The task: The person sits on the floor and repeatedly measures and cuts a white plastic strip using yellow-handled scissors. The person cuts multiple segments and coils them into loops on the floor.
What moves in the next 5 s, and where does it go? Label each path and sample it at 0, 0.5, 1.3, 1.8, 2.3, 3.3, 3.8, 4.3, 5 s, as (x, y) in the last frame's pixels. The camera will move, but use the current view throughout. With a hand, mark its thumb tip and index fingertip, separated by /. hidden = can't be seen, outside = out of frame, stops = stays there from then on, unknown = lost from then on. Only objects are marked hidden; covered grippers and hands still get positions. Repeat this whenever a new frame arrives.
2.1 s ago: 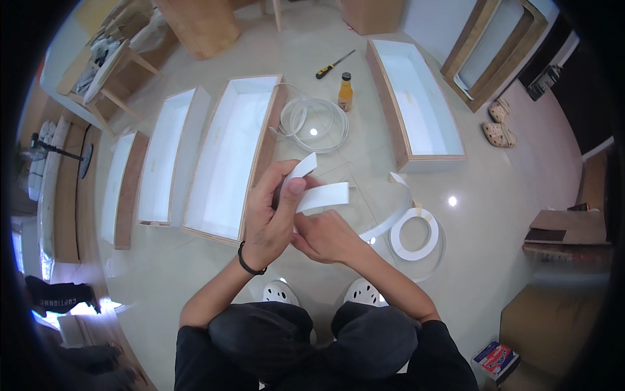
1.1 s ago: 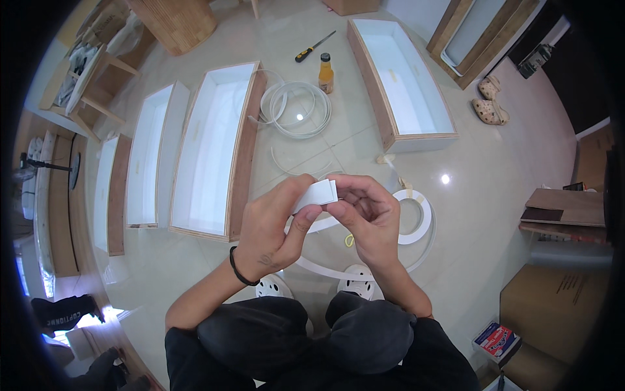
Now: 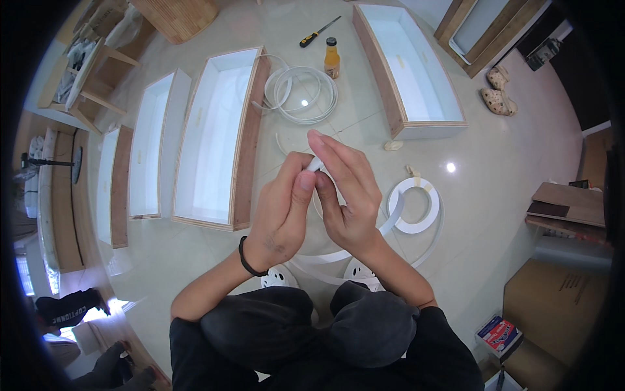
white plastic strip: (316, 164) (276, 215) (275, 188) (277, 172) (269, 175) (217, 224) (236, 228) (216, 231) (234, 241)
white plastic strip: (312, 166) (273, 212) (277, 187) (282, 177) (273, 179) (224, 225) (263, 230) (245, 235) (256, 242)
left hand: (307, 171)/(315, 171) (235, 124)/(255, 130) (213, 36)/(223, 54) (182, 49)/(192, 59) (161, 63)/(174, 67) (102, 196)/(105, 182) (99, 206)/(99, 200) (91, 193)/(91, 190) (115, 226)/(113, 222)
right hand: (312, 173)/(314, 140) (280, 222)/(273, 179) (337, 245)/(328, 227) (343, 253)/(348, 241) (355, 251)/(355, 244) (346, 236)/(349, 231) (336, 238)/(339, 232) (323, 245)/(327, 239) (329, 243)/(333, 251)

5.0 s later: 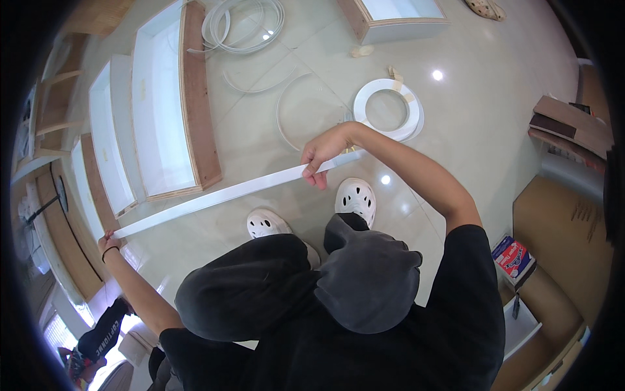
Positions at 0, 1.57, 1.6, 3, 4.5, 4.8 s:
yellow-handled scissors: (339, 142) (339, 142) (339, 142) (356, 215) (326, 206) (326, 207)
white plastic strip: (215, 198) hidden hidden (230, 241) hidden hidden
white plastic strip: (234, 193) (321, 193) (320, 190) (299, 177) (298, 190) (298, 191)
left hand: (106, 233)/(103, 230) (323, 195)/(318, 197) (321, 193)/(317, 194) (292, 180)/(297, 186) (289, 193)/(296, 192) (290, 193)/(295, 194)
right hand: (304, 176)/(313, 184) (320, 206)/(326, 205) (318, 199)/(322, 196) (351, 221)/(351, 207) (311, 218)/(312, 206) (311, 218)/(313, 207)

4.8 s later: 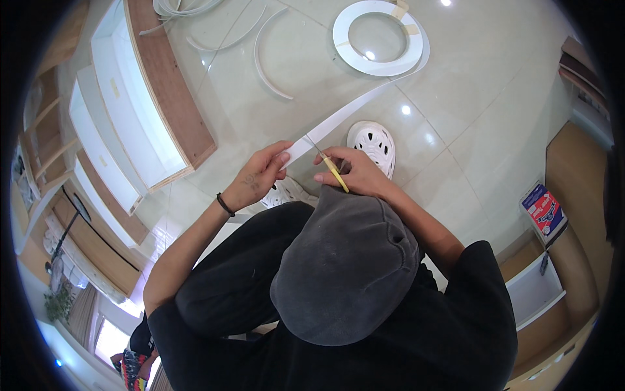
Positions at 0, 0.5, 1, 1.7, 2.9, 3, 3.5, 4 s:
yellow-handled scissors: (330, 167) (335, 165) (336, 170) (339, 171) (340, 174) (340, 173) (340, 171) (355, 163)
white plastic strip: (298, 149) (301, 150) (306, 153) (308, 154) (311, 159) (313, 159) (314, 158) (297, 158)
left hand: (287, 154)/(296, 152) (294, 152)/(305, 148) (298, 158)/(307, 149) (300, 161)/(307, 152) (304, 165)/(312, 157) (304, 165)/(312, 158) (304, 164)/(312, 155) (291, 161)/(300, 155)
right hand: (317, 179)/(319, 164) (322, 177)/(328, 171) (320, 186)/(332, 176) (319, 188)/(336, 176) (323, 189)/(341, 178) (321, 192)/(339, 178) (323, 187)/(339, 176) (336, 173)/(355, 159)

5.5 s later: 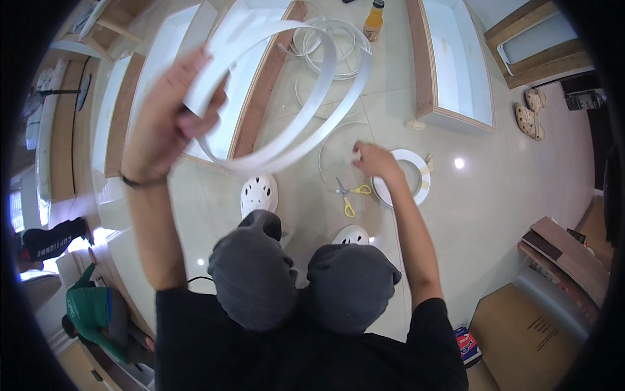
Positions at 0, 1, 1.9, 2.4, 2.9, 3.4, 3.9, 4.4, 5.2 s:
white plastic strip: (317, 93) (280, 72) (257, 93) (266, 43) (219, 94) (240, 91) hidden hidden hidden
white plastic strip: (293, 152) (283, 82) (259, 100) (263, 73) (224, 109) (243, 99) hidden hidden hidden
bundle of coiled white strips: (330, 49) outside (284, 8) (272, 31) (285, 56) (260, 60) (340, 1) (331, 11) (299, 68)
left hand: (197, 61)/(223, 57) (260, 66)/(271, 70) (222, 86)/(233, 88) (261, 46)/(280, 47) (221, 60)/(228, 63) (238, 42)/(245, 38) (312, 125)/(319, 115) (305, 103)/(299, 102) (325, 54)/(329, 55)
right hand: (353, 164)/(355, 151) (356, 40)/(362, 36) (327, 58)/(333, 57) (307, 103)/(309, 85) (284, 136)/(293, 122) (260, 146)/(269, 125) (376, 57)/(386, 53) (365, 65)/(374, 60) (340, 106)/(347, 102)

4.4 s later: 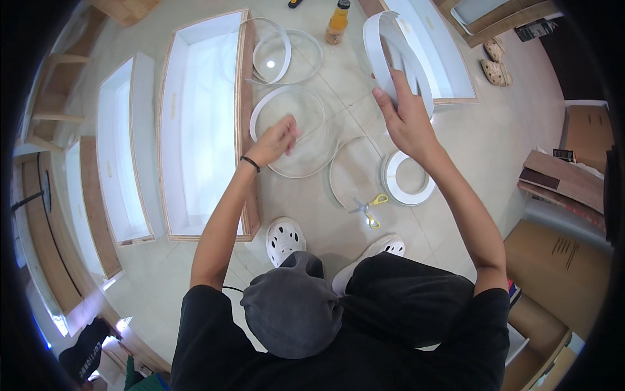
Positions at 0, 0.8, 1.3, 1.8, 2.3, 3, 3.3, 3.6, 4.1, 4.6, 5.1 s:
bundle of coiled white strips: (395, 64) (363, 138) (403, 74) (395, 82) (389, 88) (358, 82) (363, 97) (356, 95) (266, 120) (296, 116) (293, 109)
left hand: (301, 136)/(293, 136) (302, 75)/(308, 75) (319, 86)/(318, 81) (344, 118)/(346, 114) (228, 55)/(231, 49) (331, 78)/(326, 59) (409, 98)/(398, 92) (385, 102)/(373, 92) (271, 72)/(306, 61) (294, 103)/(307, 102) (305, 112)/(302, 101)
right hand: (377, 91)/(380, 80) (364, 143)/(363, 132) (390, 100)/(392, 94) (399, 75)/(396, 64) (404, 92)/(399, 87) (399, 92)/(390, 88) (406, 86)/(380, 82) (403, 79)/(371, 72) (296, 107)/(305, 101) (311, 134)/(324, 121) (315, 127)/(324, 114)

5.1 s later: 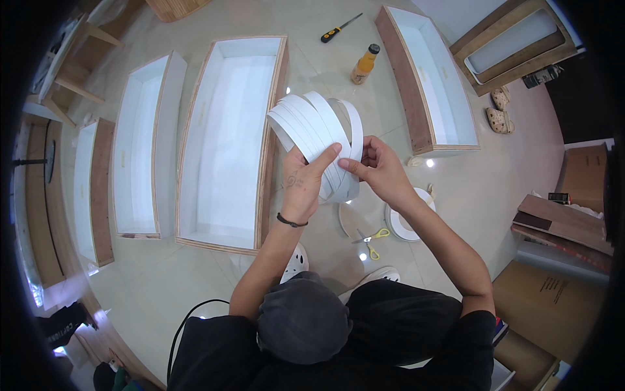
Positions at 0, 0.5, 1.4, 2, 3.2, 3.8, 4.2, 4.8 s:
white plastic strip: hidden hidden hidden hidden (263, 42) (496, 259) (407, 237) (392, 232)
bundle of coiled white strips: (317, 140) (323, 153) (326, 149) (330, 138) (320, 108) stops
left hand: (337, 145)/(333, 135) (330, 149)/(330, 141) (325, 153)/(335, 142) (334, 154)/(332, 142) outside (443, 214)/(452, 203) (376, 200)/(374, 189) (391, 207)/(403, 206)
right hand: (342, 160)/(349, 150) (353, 156)/(350, 147) (355, 149)/(354, 139) (346, 159)/(351, 134) (317, 158)/(319, 136) (520, 240)/(520, 228) (404, 246)/(409, 235) (394, 251)/(388, 242)

